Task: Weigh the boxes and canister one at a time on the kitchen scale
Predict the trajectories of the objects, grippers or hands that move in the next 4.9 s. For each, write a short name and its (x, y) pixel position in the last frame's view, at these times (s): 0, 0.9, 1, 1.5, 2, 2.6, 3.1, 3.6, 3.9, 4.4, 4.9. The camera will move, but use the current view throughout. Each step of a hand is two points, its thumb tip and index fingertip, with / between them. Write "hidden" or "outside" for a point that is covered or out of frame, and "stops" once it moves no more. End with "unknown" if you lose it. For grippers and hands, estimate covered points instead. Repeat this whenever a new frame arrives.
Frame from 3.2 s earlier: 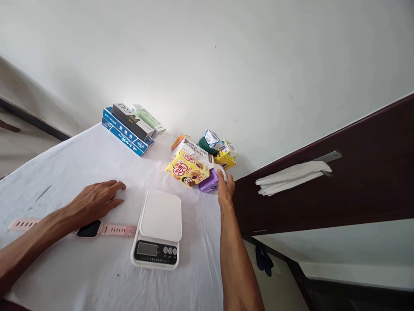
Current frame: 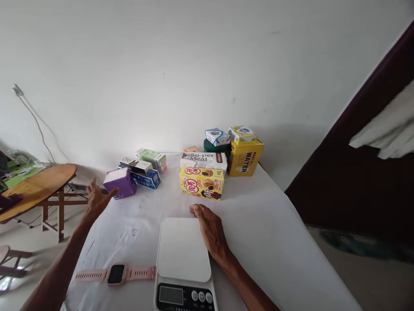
yellow cream puff box: (202, 182) (216, 187) (218, 189) (180, 183) (180, 237) (182, 239) (142, 189) (146, 188) (149, 188) stops
left hand: (120, 187)/(102, 174) (201, 188)/(191, 175) (205, 191)/(194, 176) (162, 196)/(156, 180) (156, 242)/(154, 220) (157, 247)/(155, 228) (134, 196)/(129, 190) (133, 193)/(126, 186) (139, 195)/(137, 199) (150, 196)/(147, 199) (197, 183)/(188, 159)
right hand: (196, 204)/(191, 214) (195, 203)/(192, 223) (195, 204)/(191, 222) (202, 204)/(195, 211) unknown

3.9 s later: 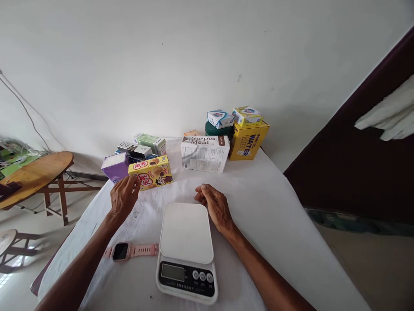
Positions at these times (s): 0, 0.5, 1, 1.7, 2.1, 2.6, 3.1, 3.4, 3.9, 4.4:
white Super Meal box: (205, 153) (205, 153) (207, 151) (212, 155) (214, 142) (174, 215) (178, 216) (141, 209) (115, 198) (119, 196)
left hand: (139, 181)/(137, 185) (150, 181)/(147, 184) (198, 167)/(189, 143) (203, 162)/(194, 148) (200, 158)/(186, 145) (157, 234)/(150, 204) (159, 240)/(150, 211) (124, 236)/(115, 206) (104, 213)/(97, 195) (111, 215)/(107, 196)

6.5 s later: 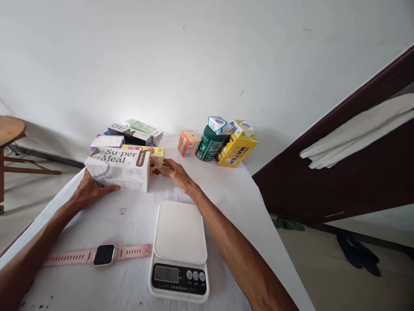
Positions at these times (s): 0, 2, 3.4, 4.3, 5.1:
orange pack: (188, 144) (192, 213) (79, 213) (88, 206) (88, 206)
right hand: (157, 165)/(156, 160) (182, 230)/(204, 200) (67, 227)/(65, 195) (210, 136)/(225, 125) (206, 136)/(217, 126)

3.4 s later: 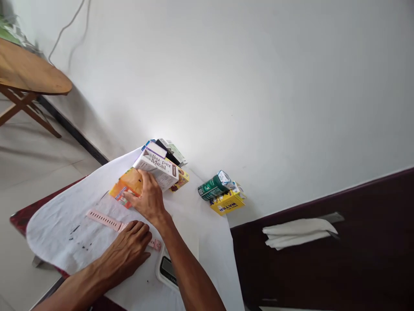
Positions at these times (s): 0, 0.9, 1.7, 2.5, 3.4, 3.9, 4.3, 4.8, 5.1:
white and blue soap box: (224, 178) (227, 180) (227, 179) (182, 243) (166, 162) stops
small yellow soap box: (237, 188) (237, 188) (237, 188) (237, 188) (237, 188) (237, 188) (237, 188) (239, 190) (228, 204)
left hand: (147, 251)/(149, 244) (153, 245)/(155, 235) (150, 242)/(154, 237) (152, 255)/(148, 251) (149, 250)/(147, 248) (148, 245)/(149, 246) (150, 247)/(153, 241) (153, 244)/(155, 239) (151, 244)/(151, 243)
right hand: (125, 193)/(135, 171) (225, 182)/(236, 181) (224, 182)/(232, 179) (188, 252)/(199, 226) (165, 164)/(172, 158) (203, 182)/(211, 177) (239, 189)/(252, 191) (239, 189)/(246, 191) (228, 205)/(234, 199)

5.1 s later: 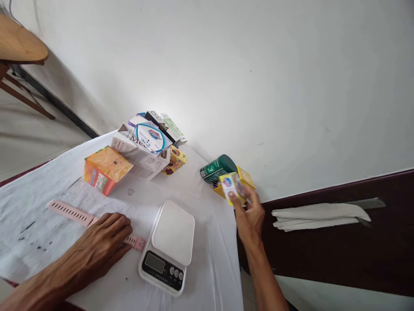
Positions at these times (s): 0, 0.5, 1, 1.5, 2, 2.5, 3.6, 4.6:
small yellow soap box: (233, 188) (178, 227) (178, 225) (187, 147) (177, 142) stops
green canister: (217, 169) (217, 169) (217, 169) (217, 169) (217, 169) (217, 169) (215, 169) (212, 213)
right hand: (231, 192)/(240, 184) (179, 240)/(192, 211) (174, 237)/(182, 213) (180, 151)/(192, 144) (169, 145)/(178, 137) (200, 153)/(215, 144) (215, 161)/(229, 162) (213, 216)/(233, 189)

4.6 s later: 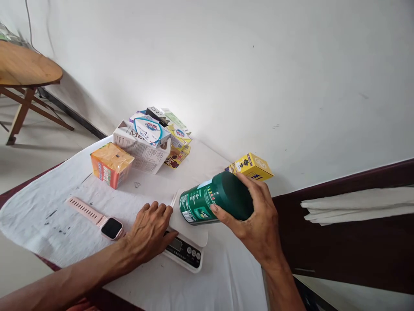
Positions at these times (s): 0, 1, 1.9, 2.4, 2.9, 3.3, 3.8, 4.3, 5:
green canister: (216, 200) (201, 192) (144, 176) stops
large yellow WATER box: (251, 168) (251, 168) (251, 168) (248, 170) (240, 184) (227, 206) (211, 208) (208, 209) (161, 233)
pink smartwatch: (112, 228) (112, 228) (112, 228) (112, 228) (112, 228) (112, 228) (104, 220) (102, 249) (96, 256)
left hand: (173, 231)/(169, 221) (142, 270)/(141, 256) (138, 256)/(143, 248) (143, 250)/(148, 239) (143, 251)/(148, 245) (137, 258)/(142, 246) (125, 246)/(125, 229) (126, 279)/(129, 265) (124, 287)/(118, 281)
right hand: (214, 200)/(234, 171) (190, 195)/(218, 164) (172, 178)/(197, 149) (242, 164)/(271, 172) unknown

